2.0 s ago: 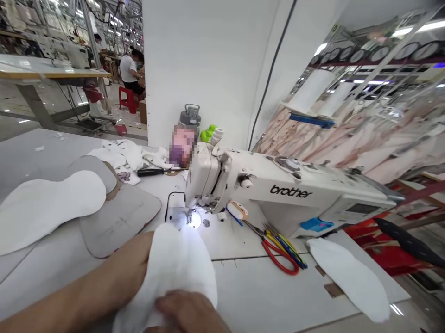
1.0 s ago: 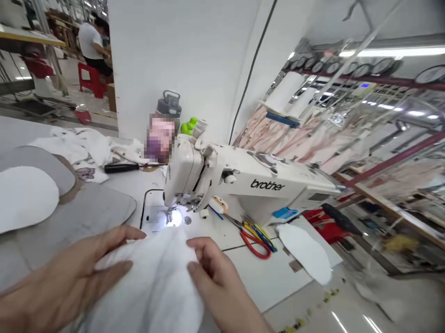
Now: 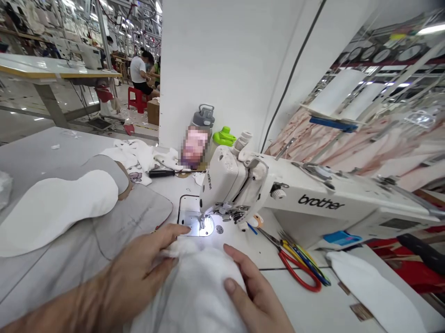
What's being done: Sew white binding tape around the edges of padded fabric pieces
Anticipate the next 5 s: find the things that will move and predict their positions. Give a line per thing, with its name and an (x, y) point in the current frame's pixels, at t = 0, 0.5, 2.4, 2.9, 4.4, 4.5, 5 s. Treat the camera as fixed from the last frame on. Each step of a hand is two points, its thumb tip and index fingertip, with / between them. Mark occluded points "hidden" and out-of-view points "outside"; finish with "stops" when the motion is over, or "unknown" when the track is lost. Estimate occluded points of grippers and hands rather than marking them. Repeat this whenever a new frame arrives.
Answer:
white padded fabric piece: (197, 291) (191, 290) (197, 315) (195, 285) (194, 283) stops
right hand: (226, 270)/(223, 248) (224, 277)/(221, 239) unknown

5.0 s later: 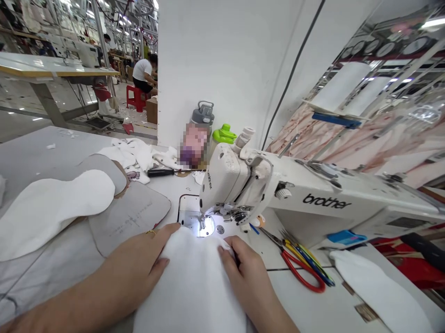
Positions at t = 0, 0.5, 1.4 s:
white padded fabric piece: (191, 285) (190, 284) (200, 284)
left hand: (160, 255)/(176, 228) (159, 246)/(176, 228) (171, 304)/(201, 295)

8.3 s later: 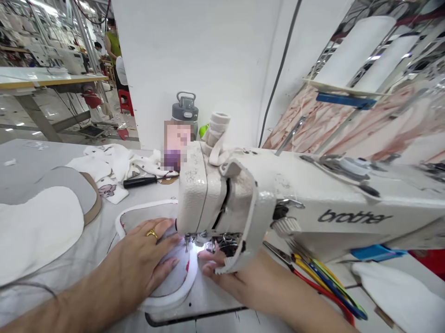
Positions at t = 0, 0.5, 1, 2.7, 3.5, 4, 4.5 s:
white padded fabric piece: (157, 254) (156, 255) (153, 251) (129, 272) (131, 273) (137, 269) (138, 266)
gray fabric piece with pink-patterned edge: (154, 250) (154, 251) (152, 248) (131, 267) (133, 268) (139, 267) (140, 263)
right hand: (208, 267)/(205, 267) (208, 264)/(205, 267) (200, 286)/(187, 266) unknown

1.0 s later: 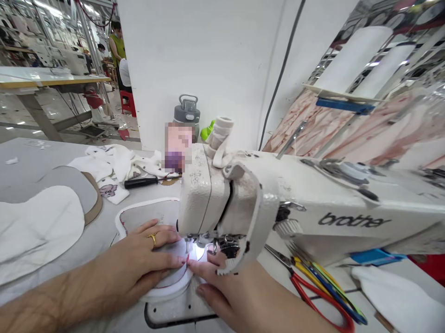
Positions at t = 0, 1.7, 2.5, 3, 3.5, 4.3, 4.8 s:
white padded fabric piece: (154, 252) (130, 272) (132, 273) (138, 270) (139, 266) (139, 260) (138, 254)
gray fabric piece with pink-patterned edge: (153, 248) (132, 267) (134, 268) (140, 267) (141, 263) (140, 255) (138, 249)
left hand: (167, 259)/(184, 265) (163, 270)/(181, 256) (169, 266)/(177, 262) (167, 285)/(184, 264) (171, 277)/(183, 270) (163, 260)/(185, 267) (164, 251)/(183, 249)

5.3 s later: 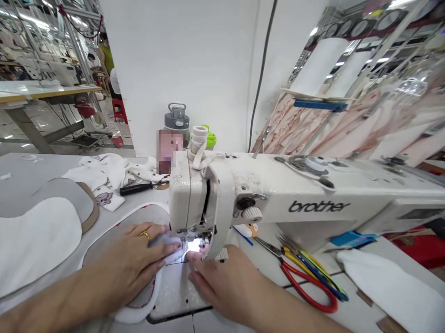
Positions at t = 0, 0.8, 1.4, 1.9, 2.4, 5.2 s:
white padded fabric piece: (131, 261) (141, 278) (152, 294) (158, 293) (159, 293) (156, 259)
gray fabric piece with pink-patterned edge: (129, 257) (141, 278) (153, 294) (159, 293) (160, 293) (157, 255)
right hand: (192, 274)/(191, 262) (191, 275)/(187, 259) (191, 271)/(189, 264) (198, 279)/(191, 275) unknown

